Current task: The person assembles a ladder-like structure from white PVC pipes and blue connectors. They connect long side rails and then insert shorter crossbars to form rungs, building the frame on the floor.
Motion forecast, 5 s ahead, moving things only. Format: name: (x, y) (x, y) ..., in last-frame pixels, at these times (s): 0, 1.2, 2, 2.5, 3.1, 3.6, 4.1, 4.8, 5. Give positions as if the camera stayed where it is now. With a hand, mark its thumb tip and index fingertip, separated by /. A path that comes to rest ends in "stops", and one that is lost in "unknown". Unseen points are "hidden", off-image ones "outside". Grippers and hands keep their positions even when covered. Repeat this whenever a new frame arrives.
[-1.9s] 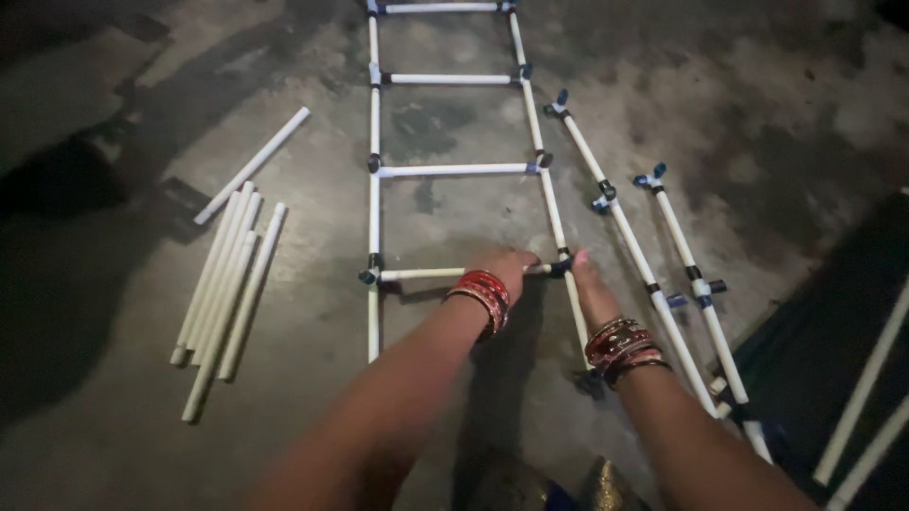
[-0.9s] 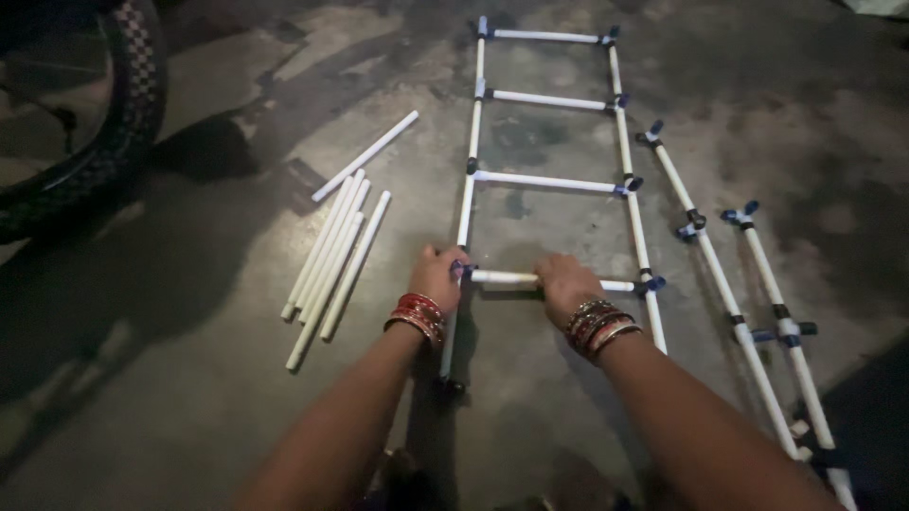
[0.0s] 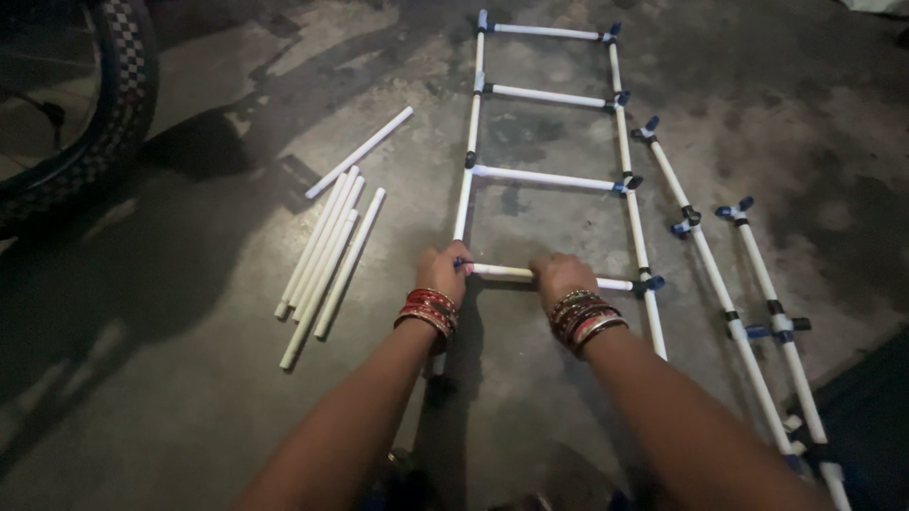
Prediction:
ladder-like PVC pipe frame: (547, 179) (554, 174) (554, 148) (564, 136) (557, 135) stops
short white pipe with yellowish stain: (548, 277) (565, 273) (559, 243) (569, 223) stops
short white PVC pipe: (351, 264) (351, 264) (351, 264) (364, 257) (540, 315) (554, 331) (555, 327) (556, 317) (549, 314)
left hand: (468, 263)/(468, 259) (487, 258)/(466, 236) (459, 271)/(460, 267) (352, 278)/(345, 267) (533, 322)/(538, 313) (543, 336)/(558, 324) (546, 328)/(560, 316) (550, 311)/(564, 311) (546, 311)/(554, 309)
right hand: (544, 271)/(535, 272) (647, 256)/(650, 273) (685, 295)/(657, 303) (682, 304)/(680, 305) (653, 308)/(652, 322) (664, 303)/(656, 315) (661, 307)/(655, 318) (661, 306)/(655, 319) (656, 310)/(650, 323)

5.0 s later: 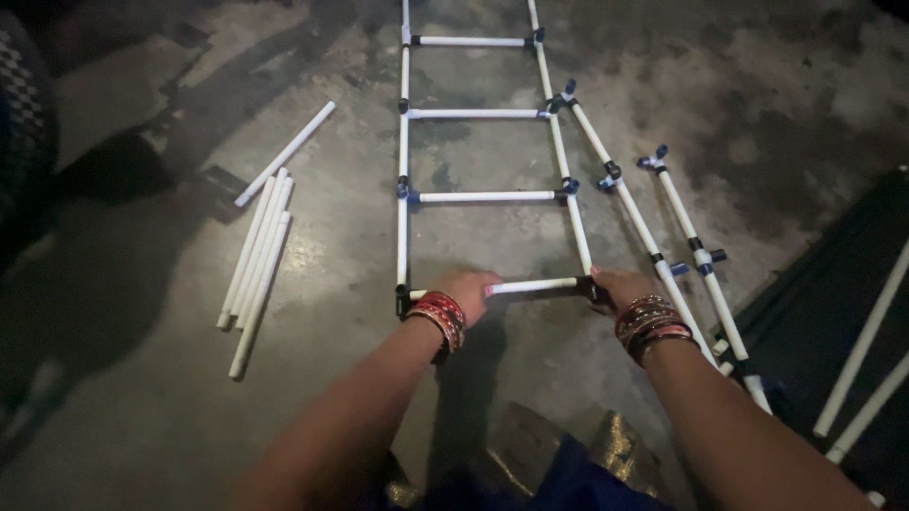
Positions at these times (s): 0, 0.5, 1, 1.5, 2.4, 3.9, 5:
ladder-like PVC pipe frame: (474, 114) (474, 114) (474, 115) (474, 115) (488, 109) (488, 151) (487, 160)
short white pipe with yellowish stain: (487, 196) (487, 196) (487, 196) (487, 196) (487, 196) (502, 245) (497, 263)
short white PVC pipe: (494, 290) (495, 288) (500, 291) (500, 288) (519, 281) (516, 350) (509, 383)
left hand: (489, 288)/(498, 285) (404, 271)/(393, 254) (405, 288)/(398, 281) (413, 288)/(404, 278) (436, 284)/(427, 262) (417, 294)/(398, 334) (405, 230)/(402, 242)
right hand: (597, 269)/(595, 284) (518, 294)/(526, 267) (503, 292)/(490, 283) (500, 290)/(492, 284) (517, 279)/(519, 267) (619, 311)/(609, 335) (600, 247)/(586, 267)

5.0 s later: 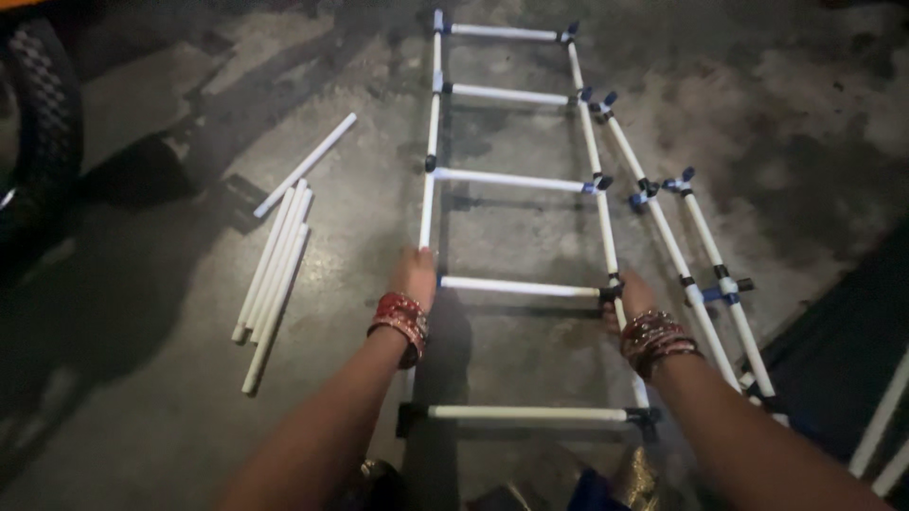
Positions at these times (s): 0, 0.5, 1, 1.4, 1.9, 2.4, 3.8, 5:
ladder-like PVC pipe frame: (513, 180) (511, 197) (506, 193) (519, 185) (518, 186) (498, 139) (495, 149) (495, 149)
short white pipe with yellowish stain: (520, 288) (516, 306) (511, 308) (518, 299) (511, 288) (484, 230) (467, 227) (467, 227)
short white PVC pipe: (527, 413) (522, 428) (511, 441) (515, 431) (494, 408) (469, 333) (439, 313) (439, 313)
long white rail with blue connectors: (687, 282) (687, 282) (687, 282) (687, 282) (687, 282) (687, 282) outside (734, 108)
left hand: (423, 247)/(420, 258) (406, 242)/(422, 277) (415, 262)/(412, 271) (421, 251)/(420, 251) (405, 245)/(421, 263) (381, 258)/(390, 239) (882, 290)/(836, 275) (651, 243)/(643, 231)
right hand: (623, 271)/(608, 292) (641, 272)/(600, 304) (611, 289)/(607, 311) (614, 288)/(608, 305) (624, 271)/(599, 294) (623, 236)/(602, 245) (907, 218)/(880, 205) (832, 336)/(820, 333)

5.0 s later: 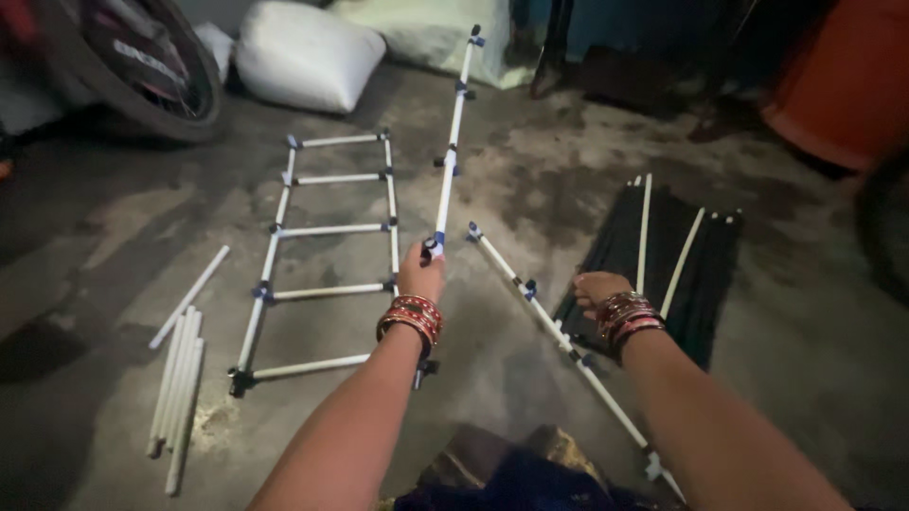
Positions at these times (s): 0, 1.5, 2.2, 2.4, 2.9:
long white rail with blue connectors: (449, 168) (460, 139) (366, 151) (396, 180) (450, 241)
long white rail with blue and black connectors: (579, 361) (467, 193) (390, 188) (415, 183) (496, 119)
left hand: (440, 256)/(434, 252) (500, 250)/(472, 235) (433, 227)/(413, 217) (431, 266)/(417, 250) (455, 318)/(445, 304)
right hand: (578, 278)/(576, 280) (482, 206)/(484, 190) (513, 286)/(509, 304) (528, 281)/(524, 298) (552, 251)/(539, 265)

